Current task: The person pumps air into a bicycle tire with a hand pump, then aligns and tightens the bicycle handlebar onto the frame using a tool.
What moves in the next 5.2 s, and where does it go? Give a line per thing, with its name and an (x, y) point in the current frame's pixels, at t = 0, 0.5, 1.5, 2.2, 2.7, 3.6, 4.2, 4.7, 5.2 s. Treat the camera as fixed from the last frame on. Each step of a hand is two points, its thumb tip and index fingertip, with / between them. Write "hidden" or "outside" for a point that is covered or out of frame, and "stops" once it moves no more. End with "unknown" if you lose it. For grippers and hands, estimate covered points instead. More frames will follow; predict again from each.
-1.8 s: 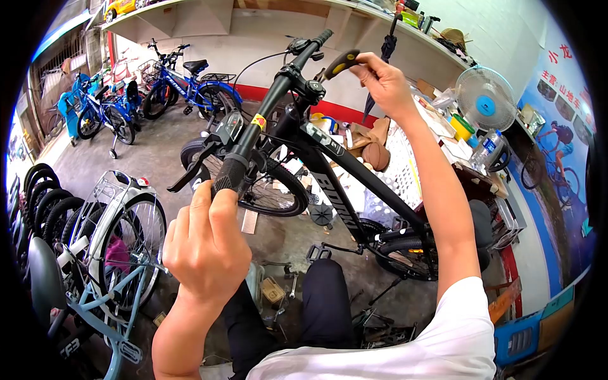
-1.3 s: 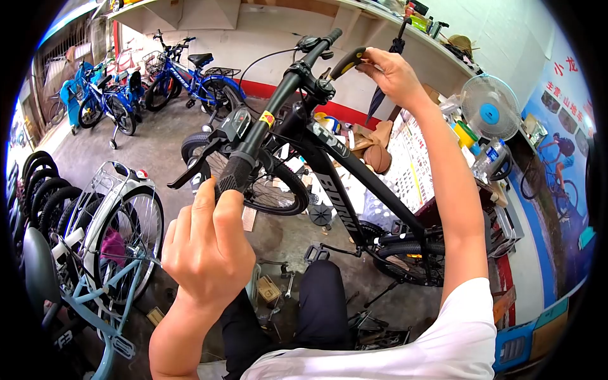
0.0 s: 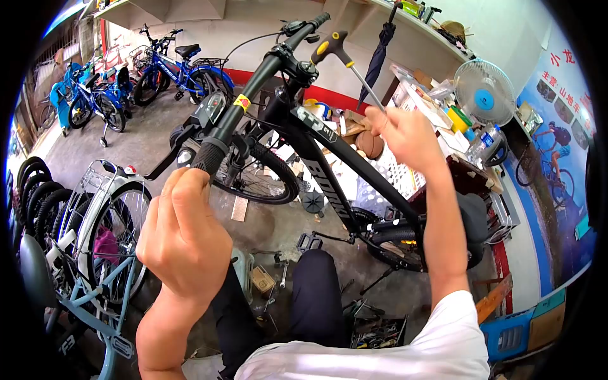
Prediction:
black mountain bike: (300, 141) (264, 158) (291, 175) (307, 152) (318, 126) (326, 145) (306, 161) stops
black and yellow T-handle hex key: (344, 57) (325, 59) (362, 157) (365, 143) (375, 124) (370, 135) (385, 136) (384, 122) (406, 126)
left hand: (194, 187)/(196, 176) (199, 189)/(201, 180) (251, 261)/(254, 263) (230, 241)/(235, 244) (267, 105)/(279, 101) (232, 175)/(238, 172) (285, 321)/(288, 320) (225, 330)/(226, 329) (244, 321)/(245, 322)
right hand: (376, 105)/(387, 133) (299, 72)/(292, 94) (379, 116)/(368, 147) (358, 138)/(353, 154) (370, 116)/(364, 131) (363, 131)/(358, 148) (373, 132)/(360, 137) (373, 114)/(357, 125) (394, 125)/(384, 139)

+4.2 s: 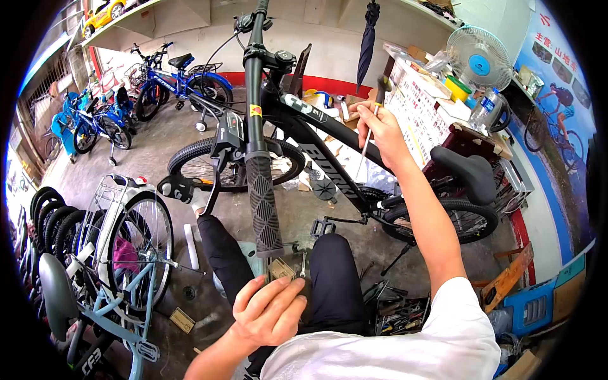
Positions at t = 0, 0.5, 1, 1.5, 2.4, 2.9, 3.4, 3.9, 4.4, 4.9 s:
black mountain bike: (302, 133) (302, 133) (302, 133) (302, 133) (302, 133) (302, 133) (302, 133) (302, 133) (286, 124) (345, 141)
black and yellow T-handle hex key: (376, 107) (369, 93) (388, 91) (392, 82) (341, 114) (305, 139) (299, 139) (324, 156) (314, 140) (369, 92)
left hand: (295, 300)/(298, 299) (244, 321)/(245, 320) (263, 310)/(263, 310) (259, 316)/(259, 316) (257, 313)/(257, 313) (258, 311)/(258, 311) (257, 309)/(256, 309) (254, 309)/(255, 309) (261, 264)/(262, 259) (251, 269)/(244, 269)
right hand: (363, 105)/(352, 113) (356, 86)/(344, 100) (375, 91)/(369, 107) (361, 78)/(355, 82) (301, 114)/(318, 107) (300, 169)/(298, 122) (267, 161)/(282, 129) (328, 163)/(329, 146) (315, 179)/(314, 171) (351, 64)/(354, 61)

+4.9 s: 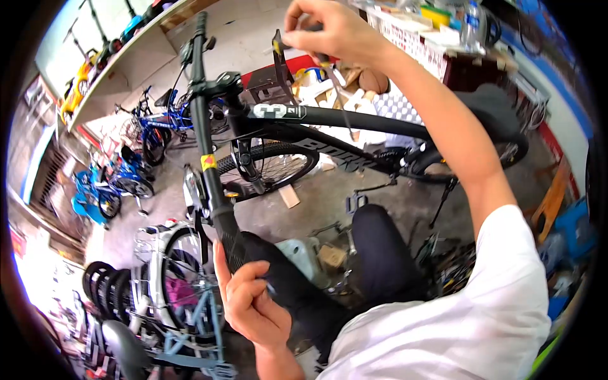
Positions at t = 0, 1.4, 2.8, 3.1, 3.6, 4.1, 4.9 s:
black mountain bike: (299, 135) (266, 174) stops
black and yellow T-handle hex key: (323, 61) (224, 118) (206, 141) (203, 142) (204, 136) (202, 137) (202, 128)
left hand: (258, 286)/(256, 286) (219, 349)/(220, 347) (217, 347)/(219, 347) (215, 347)/(217, 347) (212, 348)/(211, 345) stops
right hand: (288, 43)/(293, 38) (184, 131)/(206, 131) (181, 148)/(209, 132) (184, 140)/(203, 128) (189, 139)/(207, 119) (194, 133)/(192, 127) (194, 121)/(195, 123)

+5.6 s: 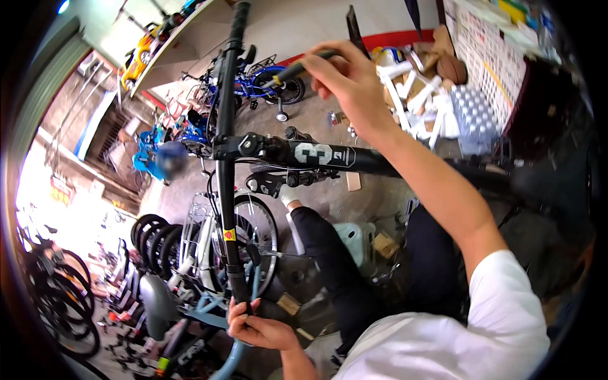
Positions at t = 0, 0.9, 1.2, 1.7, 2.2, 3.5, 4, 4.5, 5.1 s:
black mountain bike: (328, 159) (298, 130) (296, 138) (294, 143) (295, 145) (296, 139) (299, 135) (292, 142) (292, 143)
black and yellow T-handle hex key: (296, 68) (319, 34) (339, 41) (336, 41) (364, 156) (358, 163) (361, 152) (353, 158) (352, 166)
left hand: (243, 317)/(243, 315) (322, 253)/(321, 254) (321, 251)/(319, 254) (323, 253)/(321, 255) (325, 255)/(322, 256) (319, 256)/(319, 256) (324, 254)/(322, 256) (318, 259)/(317, 261) (327, 258)/(321, 261)
right hand: (306, 63)/(308, 58) (321, 58)/(308, 39) (343, 69)/(331, 57) (342, 72)/(324, 69) (365, 175)/(361, 154) (352, 182)/(360, 150) (365, 162)/(352, 156) (360, 173)/(350, 158) (352, 192)/(357, 173)

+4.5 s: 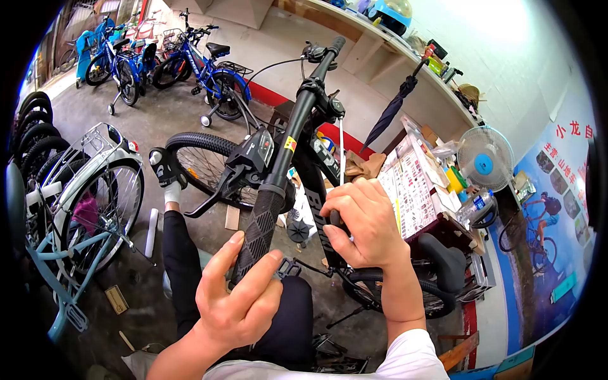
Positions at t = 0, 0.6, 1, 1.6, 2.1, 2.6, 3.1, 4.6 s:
black mountain bike: (309, 173) (302, 172) (305, 175) (302, 174) (309, 176) (327, 176) (367, 179) (427, 205)
black and yellow T-handle hex key: (336, 215) (320, 219) (379, 122) (365, 91) (364, 89) (367, 85) (386, 93) (420, 132)
left hand: (263, 283)/(268, 285) (269, 285)/(266, 286) (268, 284)/(268, 285) (269, 285)/(268, 287) (267, 282)/(267, 285) (264, 252)/(271, 251) (270, 201)/(284, 199) (356, 224)/(340, 211)
right hand: (331, 228)/(336, 214) (305, 238)/(322, 226) (372, 100)/(388, 110) (359, 73)/(370, 83) (351, 77)/(368, 83) (369, 87)/(368, 91) (390, 95)/(387, 103) (437, 163)/(429, 172)

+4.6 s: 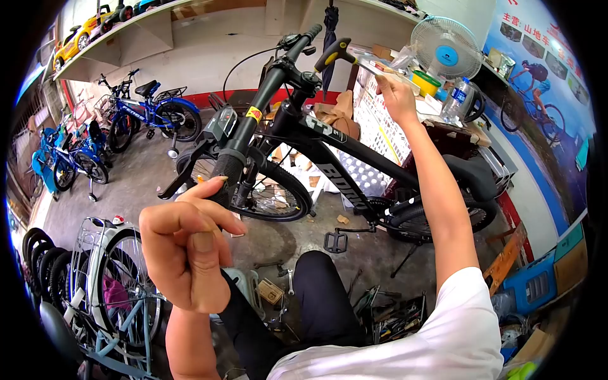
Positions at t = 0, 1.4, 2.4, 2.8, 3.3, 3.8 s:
black mountain bike: (316, 152) (287, 147) (254, 159) (224, 170) (220, 169) (236, 175)
black and yellow T-handle hex key: (344, 55) (337, 59) (316, 64) hidden hidden hidden
left hand: (200, 232)/(200, 218) (195, 241)/(190, 242) (226, 258)/(220, 250) (245, 266)/(239, 257) (254, 278)/(246, 273) (260, 266)/(252, 262)
right hand: (378, 77)/(378, 90) (368, 88)/(336, 92) (320, 70)/(343, 21) (218, 23)/(210, 8) (182, 17)/(215, 19) (197, 14)/(230, 17)

